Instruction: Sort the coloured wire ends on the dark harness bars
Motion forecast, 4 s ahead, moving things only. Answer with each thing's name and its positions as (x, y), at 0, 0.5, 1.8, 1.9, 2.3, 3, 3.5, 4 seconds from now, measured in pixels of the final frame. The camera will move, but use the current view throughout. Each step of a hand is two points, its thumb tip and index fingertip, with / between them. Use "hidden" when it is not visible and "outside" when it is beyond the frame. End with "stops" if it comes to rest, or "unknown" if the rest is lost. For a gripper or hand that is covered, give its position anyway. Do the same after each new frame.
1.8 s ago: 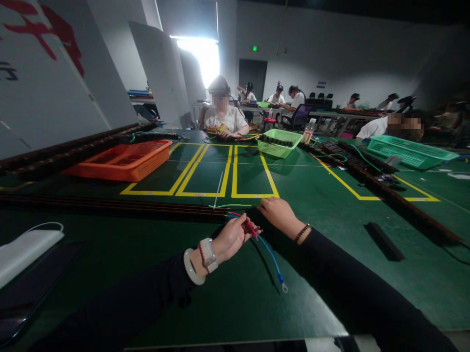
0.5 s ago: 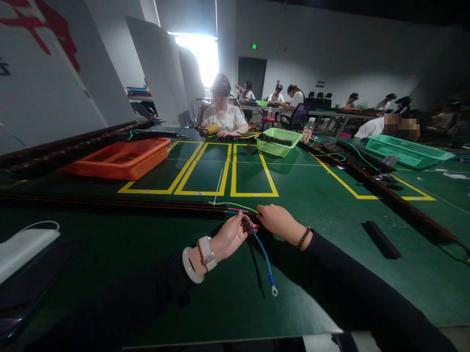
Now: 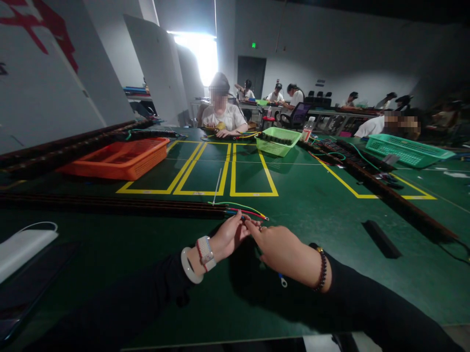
long dark harness bar with coloured wires: (125, 204) (126, 204) (122, 204) (122, 204) (121, 206) (121, 208) (130, 200) (142, 202)
left hand: (243, 211)/(249, 219) (251, 214)/(255, 229) (254, 215)/(254, 234) (254, 215)/(254, 234) (254, 216)/(258, 233) (254, 218)/(262, 221) (250, 216)/(256, 215) (238, 213)/(230, 215)
right hand: (262, 251)/(247, 222) (277, 226)/(269, 230) (249, 211)/(245, 208) (248, 211)/(245, 208) (246, 212)/(245, 220) (251, 220)/(248, 224) (264, 202)/(271, 208) (281, 206)/(285, 207)

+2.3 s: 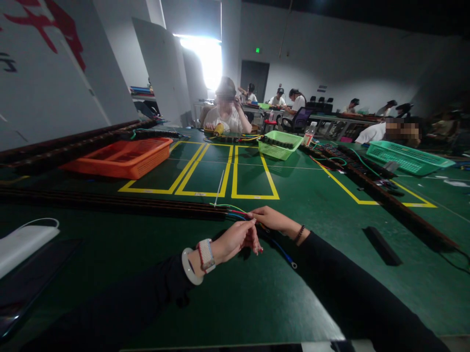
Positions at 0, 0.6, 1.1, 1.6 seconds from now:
long dark harness bar with coloured wires: (125, 204) (124, 206) (133, 199) (145, 201)
left hand: (256, 219)/(260, 236) (255, 221)/(263, 224) (252, 218)/(257, 218) (240, 215)/(232, 217)
right hand: (247, 215)/(246, 223) (252, 223)/(249, 227) (266, 205)/(273, 211) (283, 209)/(287, 211)

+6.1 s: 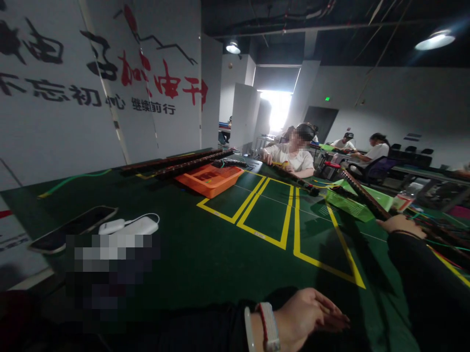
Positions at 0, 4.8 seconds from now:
left hand: (333, 326)/(334, 308) (167, 213)/(171, 203)
right hand: (370, 206)/(385, 209) (355, 293)/(344, 277)

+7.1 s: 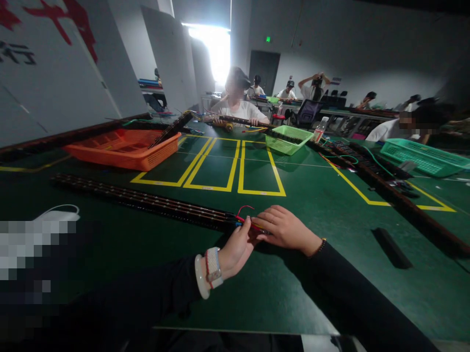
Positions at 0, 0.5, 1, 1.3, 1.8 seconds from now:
right hand: (257, 239)/(253, 224) (261, 233)/(261, 233) (258, 217)/(265, 223) (257, 211)/(264, 217) (260, 230)/(272, 231)

